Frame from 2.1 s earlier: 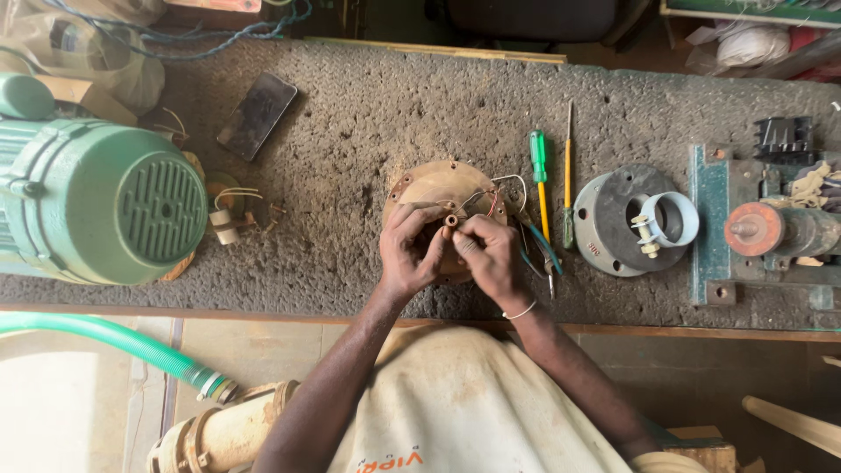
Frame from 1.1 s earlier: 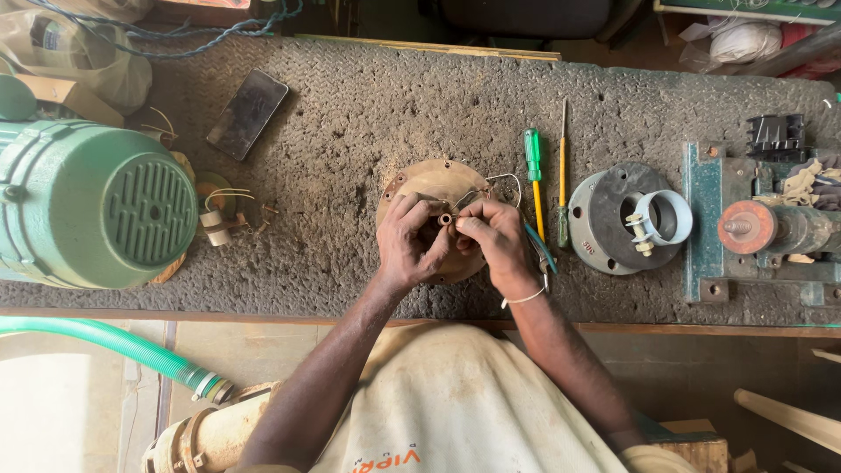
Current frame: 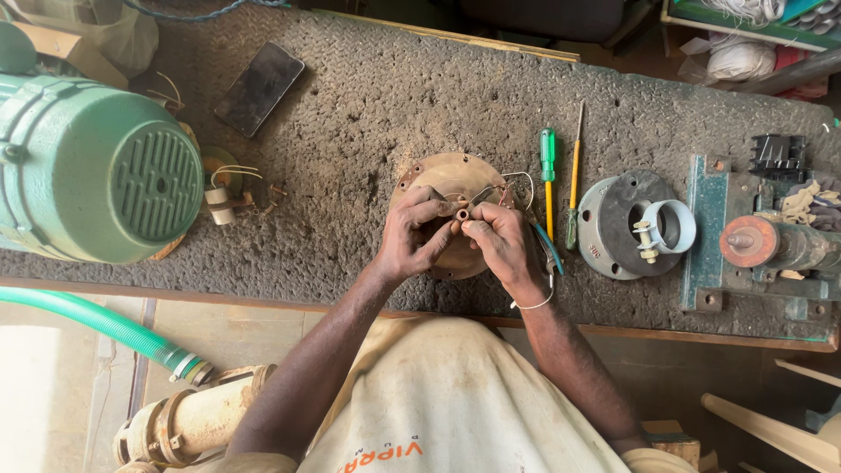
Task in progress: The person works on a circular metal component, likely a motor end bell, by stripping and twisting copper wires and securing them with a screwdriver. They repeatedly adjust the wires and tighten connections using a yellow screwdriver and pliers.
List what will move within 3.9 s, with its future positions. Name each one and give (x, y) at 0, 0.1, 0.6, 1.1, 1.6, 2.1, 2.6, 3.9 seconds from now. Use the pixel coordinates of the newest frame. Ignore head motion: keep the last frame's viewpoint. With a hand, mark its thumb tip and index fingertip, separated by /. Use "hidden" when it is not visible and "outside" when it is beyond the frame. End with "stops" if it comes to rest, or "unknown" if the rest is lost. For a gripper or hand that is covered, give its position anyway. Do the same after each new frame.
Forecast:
right hand: (468, 225)/(465, 234) (466, 227)/(469, 239) (464, 225)/(470, 234) (465, 221)/(472, 218) (467, 225)/(473, 219) (455, 257)/(472, 221) (474, 221)/(468, 218) (485, 270)/(469, 220)

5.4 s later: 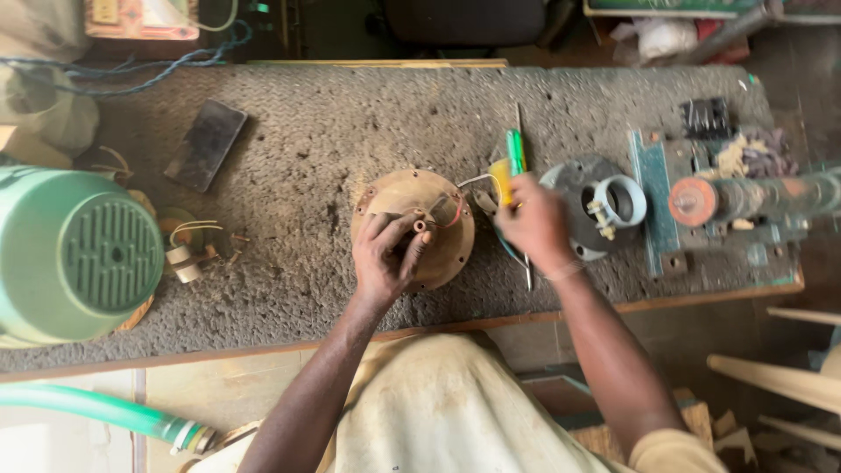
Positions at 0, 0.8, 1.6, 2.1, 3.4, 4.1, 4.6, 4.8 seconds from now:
short yellow-handled screwdriver: (502, 184) (449, 222) (463, 269) (435, 283) (502, 258) (482, 204) hidden hidden
left hand: (427, 232)/(417, 214) (424, 234)/(417, 217) (425, 235)/(417, 216) (424, 238)/(417, 216) (417, 235)/(415, 211) (415, 168)/(413, 190) (416, 220)/(395, 228) (416, 216)/(416, 233)
right hand: (507, 206)/(513, 196) (436, 226)/(447, 206) (439, 262)/(456, 259) (428, 266)/(419, 260) (474, 246)/(486, 236) (474, 214)/(479, 201) (419, 248)/(425, 218) (408, 237)/(412, 221)

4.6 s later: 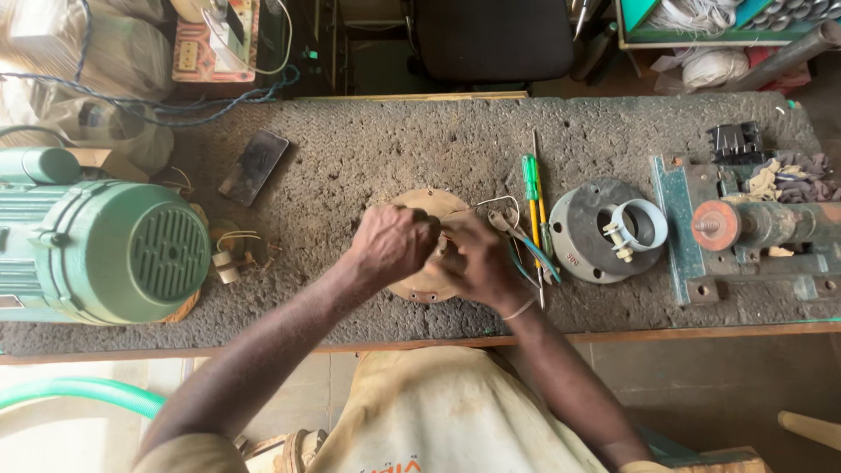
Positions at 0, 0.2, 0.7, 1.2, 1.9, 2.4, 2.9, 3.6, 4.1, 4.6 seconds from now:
short yellow-handled screwdriver: hidden hidden hidden hidden (484, 196) (484, 196) (484, 196) (484, 196) (484, 196) (454, 161)
thin red and white lead wires: hidden hidden hidden hidden (434, 253) (440, 247) (443, 247) (447, 248) (448, 246) (446, 239)
left hand: (432, 230)/(414, 237) (432, 227)/(434, 243) (418, 194)/(407, 201) (416, 238)/(418, 233) (402, 236)/(404, 229) (405, 224)/(406, 219) (406, 244)/(387, 253) (404, 245)/(403, 245) (408, 248)/(411, 236) (406, 245)/(403, 247)
right hand: (433, 256)/(440, 229) (423, 246)/(428, 231) (423, 243)/(427, 232) (418, 257)/(427, 232) (424, 244)/(426, 232) (426, 255)/(430, 248) (431, 259)/(435, 245) (474, 241)/(445, 202) (464, 205)/(482, 198) (437, 174)/(441, 159)

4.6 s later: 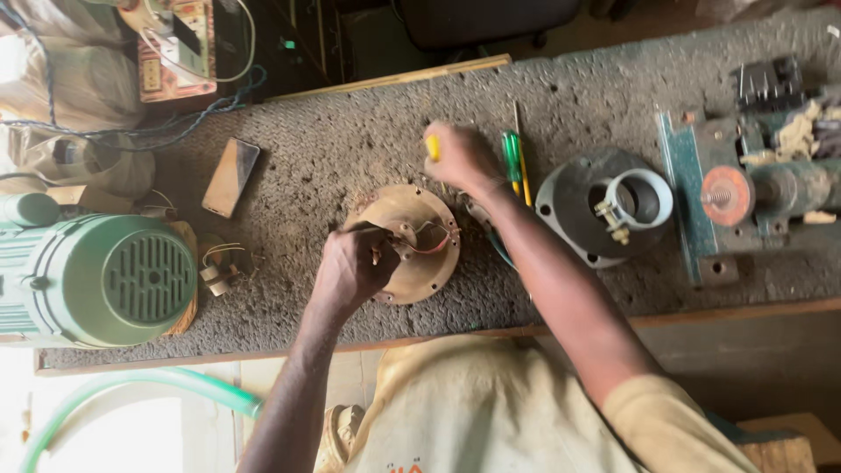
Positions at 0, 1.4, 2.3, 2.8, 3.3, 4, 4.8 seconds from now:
short yellow-handled screwdriver: (434, 151) (436, 251) (435, 247) (439, 249) (444, 251) (437, 241) (409, 235)
thin red and white lead wires: (430, 239) hidden hidden hidden hidden (422, 259) (403, 255)
left hand: (389, 249)/(388, 250) (386, 253)/(394, 240) (386, 249)/(394, 237) (387, 251)/(397, 237) (393, 245)/(400, 236) (375, 252)/(372, 257) (381, 261)/(385, 245)
right hand: (432, 157)/(435, 141) (425, 258)/(422, 245) (425, 258)/(422, 245) (427, 257)/(423, 246) (427, 253)/(425, 251) (431, 254)/(430, 245) (438, 258)/(440, 253)

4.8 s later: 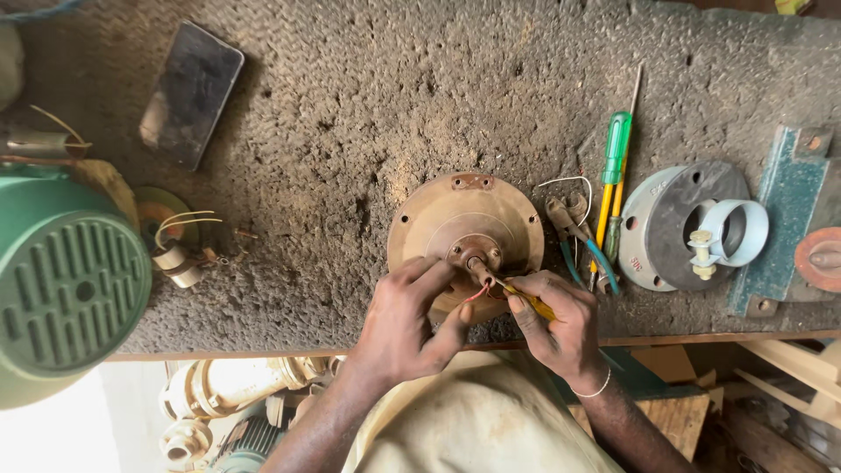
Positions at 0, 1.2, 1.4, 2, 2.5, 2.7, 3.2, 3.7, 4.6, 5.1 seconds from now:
round rusty metal end bell: (465, 247) (465, 247) (456, 244) (459, 252) (458, 253) (457, 254) (460, 256) (461, 258) (474, 272) (474, 272)
thin red and white lead wires: (478, 292) (478, 262) (470, 261) (456, 264) (464, 277) (464, 282) (462, 280) (464, 278) (466, 278) (477, 290)
left hand: (462, 310)/(462, 283) (478, 282)/(462, 280) (477, 283)/(483, 289) (453, 287)/(459, 304) (475, 307)/(456, 314) (478, 308)/(456, 311) (476, 305)/(457, 309) (481, 304)/(460, 311) (476, 299)/(450, 309) (458, 265)/(464, 261)
right hand: (513, 293)/(512, 283) (500, 283)/(502, 279) (508, 275)/(509, 287) (708, 236)/(681, 256) (521, 279)/(513, 270) (519, 286)/(516, 280) (489, 282)/(511, 263) (489, 276)/(489, 266) (480, 277)/(484, 267) (492, 266)/(493, 260)

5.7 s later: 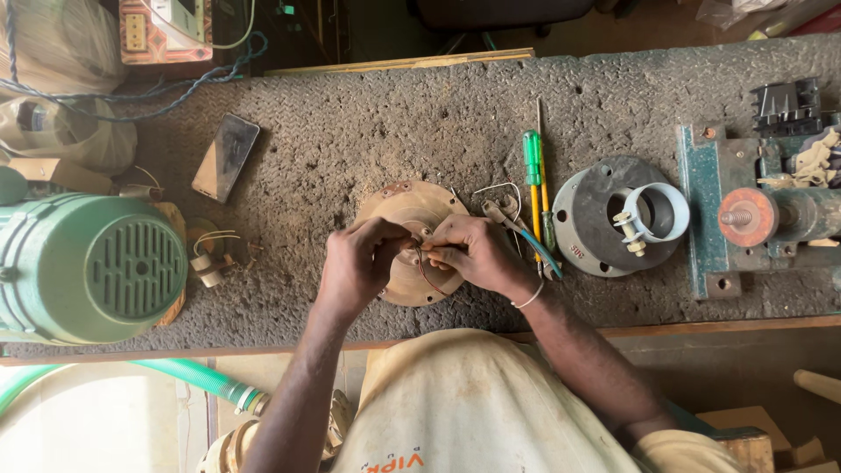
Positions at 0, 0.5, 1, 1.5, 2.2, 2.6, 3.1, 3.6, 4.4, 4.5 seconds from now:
thin red and white lead wires: (423, 268) (421, 270) (417, 271) (421, 275) (423, 276) (438, 275) (440, 280) (438, 275) (411, 255) (409, 254)
left hand: (402, 237)/(403, 233) (402, 249)/(401, 243) (406, 249)/(402, 245) (409, 260)/(404, 257) (398, 253)/(397, 228) (411, 238)/(409, 234) (404, 238)/(402, 241) (414, 253)/(401, 225) (429, 265)/(420, 236) (427, 264)/(417, 236)
right hand: (427, 256)/(426, 247) (430, 253)/(435, 247) (429, 254)/(434, 247) (437, 258)/(436, 248) (431, 253)/(434, 247) (439, 247)/(439, 234) (444, 256)/(441, 244) (448, 255)/(454, 250) (459, 254)/(455, 264) (456, 256)/(455, 265)

